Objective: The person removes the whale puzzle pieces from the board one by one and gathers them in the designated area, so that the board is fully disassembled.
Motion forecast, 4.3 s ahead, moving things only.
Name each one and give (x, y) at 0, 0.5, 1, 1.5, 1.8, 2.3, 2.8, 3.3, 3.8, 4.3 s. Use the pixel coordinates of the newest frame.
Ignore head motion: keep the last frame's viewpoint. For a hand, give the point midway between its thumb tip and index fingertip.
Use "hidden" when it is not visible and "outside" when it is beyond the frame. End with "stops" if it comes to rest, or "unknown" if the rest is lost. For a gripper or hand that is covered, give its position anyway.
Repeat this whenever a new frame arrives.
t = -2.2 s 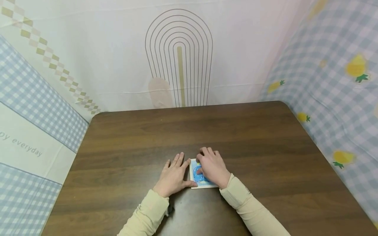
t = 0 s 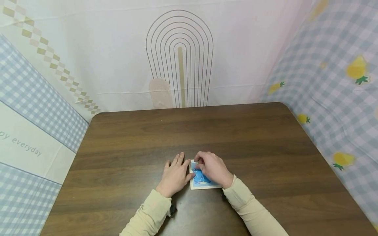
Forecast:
light blue corner puzzle piece: (196, 165) (229, 157) (233, 161) stops
right hand: (197, 164) (231, 154) (236, 159) (236, 160) (236, 160) (236, 159) (227, 158) (207, 166) (204, 169) (204, 168)

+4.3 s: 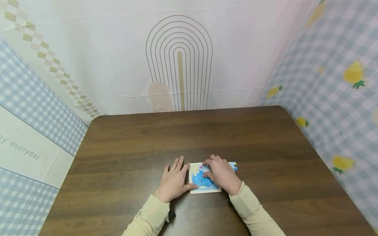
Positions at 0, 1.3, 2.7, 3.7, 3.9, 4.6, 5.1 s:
puzzle piece with pink spot: (202, 168) (202, 168) (202, 168) (202, 168) (202, 167) (203, 166) (243, 160)
right hand: (204, 172) (203, 172) (202, 172) (203, 171) (203, 170) (203, 165) (244, 158)

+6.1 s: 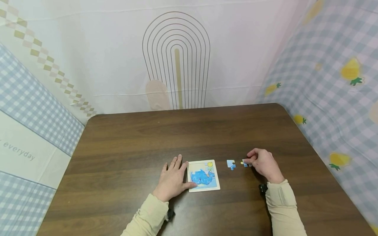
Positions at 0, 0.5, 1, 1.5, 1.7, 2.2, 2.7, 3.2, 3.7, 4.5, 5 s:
right hand: (248, 159) (244, 161) (244, 161) (237, 157) (226, 160) (210, 168) stops

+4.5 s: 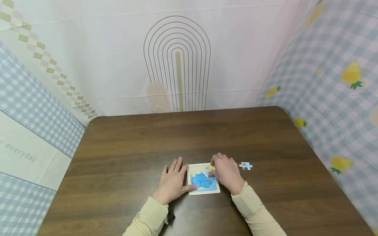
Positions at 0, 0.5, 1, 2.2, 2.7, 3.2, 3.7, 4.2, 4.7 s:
puzzle piece with yellow sun: (210, 167) (211, 167) (209, 167) (259, 163) stops
right hand: (212, 171) (210, 170) (210, 168) (263, 163) stops

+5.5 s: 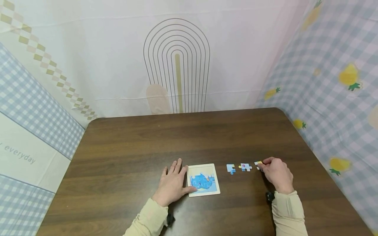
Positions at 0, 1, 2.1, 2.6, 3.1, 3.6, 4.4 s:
right hand: (262, 165) (200, 174) (195, 181) stops

